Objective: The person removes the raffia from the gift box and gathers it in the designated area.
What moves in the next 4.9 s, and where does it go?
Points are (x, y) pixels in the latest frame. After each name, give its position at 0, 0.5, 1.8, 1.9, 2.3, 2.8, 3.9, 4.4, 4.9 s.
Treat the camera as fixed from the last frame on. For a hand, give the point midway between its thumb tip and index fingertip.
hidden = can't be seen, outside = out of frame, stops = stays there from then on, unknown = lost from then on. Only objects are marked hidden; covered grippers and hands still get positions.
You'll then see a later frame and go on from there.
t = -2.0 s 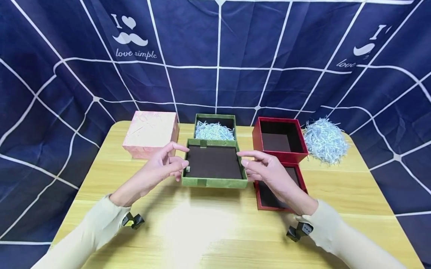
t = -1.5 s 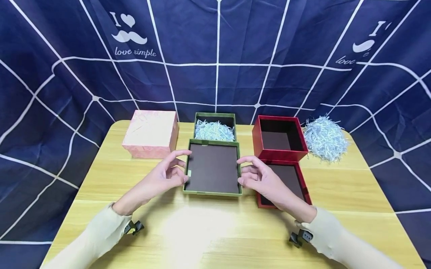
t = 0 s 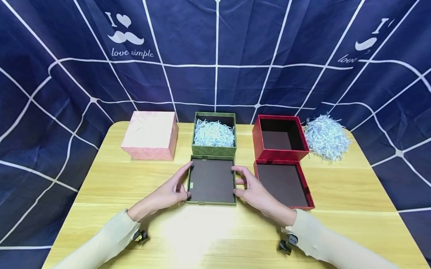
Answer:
light blue raffia bunch: (213, 134) (213, 134) (213, 134) (213, 134) (213, 134) (209, 133) (204, 133) stops
left hand: (197, 179) (197, 179) (198, 140) (199, 138) (203, 132) (208, 127) stops
right hand: (239, 181) (241, 180) (237, 127) (233, 125) (220, 122) (213, 125) (207, 132) (209, 131) (209, 126)

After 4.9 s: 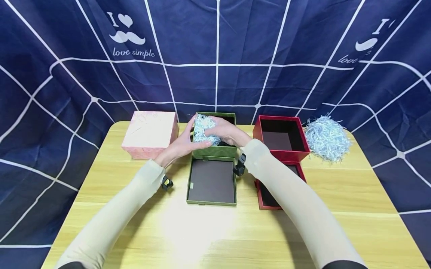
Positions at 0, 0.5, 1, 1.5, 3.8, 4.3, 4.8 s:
light blue raffia bunch: (206, 130) (212, 125) (220, 117) (230, 110) hidden hidden (343, 176)
right hand: (209, 126) (221, 117) (229, 106) (241, 97) unknown

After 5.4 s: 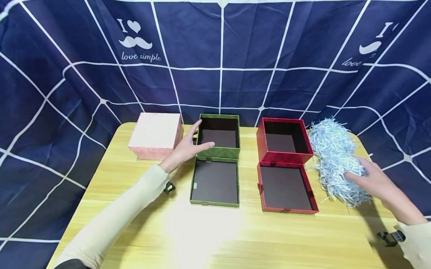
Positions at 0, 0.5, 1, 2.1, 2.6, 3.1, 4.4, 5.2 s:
left hand: (212, 130) (209, 131) (201, 128) (137, 119) (132, 124) (134, 126) (142, 125) (136, 118)
right hand: (362, 164) (365, 161) (353, 158) (245, 127) (202, 126) (179, 128) (179, 128) (177, 123)

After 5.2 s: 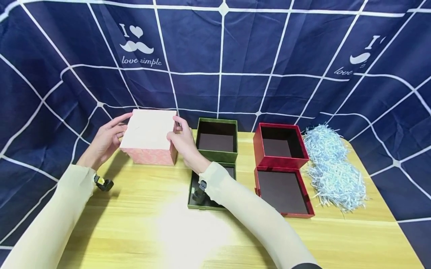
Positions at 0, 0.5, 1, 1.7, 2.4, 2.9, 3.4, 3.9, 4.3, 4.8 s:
pink box lid: (149, 131) (146, 129) (145, 131) (138, 135) (136, 165) (139, 179) (143, 182) (143, 184) stops
left hand: (135, 120) (125, 127) (123, 133) (116, 142) (111, 159) (117, 176) (123, 182) (124, 185) (125, 188) (127, 187)
right hand: (175, 126) (177, 127) (176, 131) (178, 139) (175, 154) (171, 175) (171, 182) (170, 185) stops

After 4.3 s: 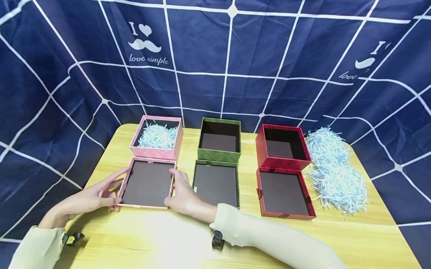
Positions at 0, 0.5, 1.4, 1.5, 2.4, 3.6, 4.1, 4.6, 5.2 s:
light blue raffia bunch: (158, 137) (158, 137) (158, 137) (158, 137) (158, 137) (155, 135) (151, 135) (149, 135) (147, 135)
left hand: (129, 184) (131, 184) (131, 177) (130, 175) (133, 138) (148, 132) stops
right hand: (174, 186) (174, 186) (172, 182) (171, 180) (171, 144) (158, 127) (156, 134) unknown

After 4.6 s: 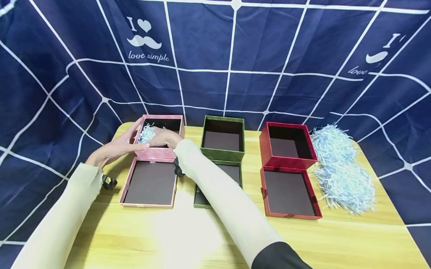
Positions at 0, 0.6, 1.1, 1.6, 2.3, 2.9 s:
light blue raffia bunch: (150, 134) (149, 135) (149, 132) (155, 126) (163, 110) (185, 101)

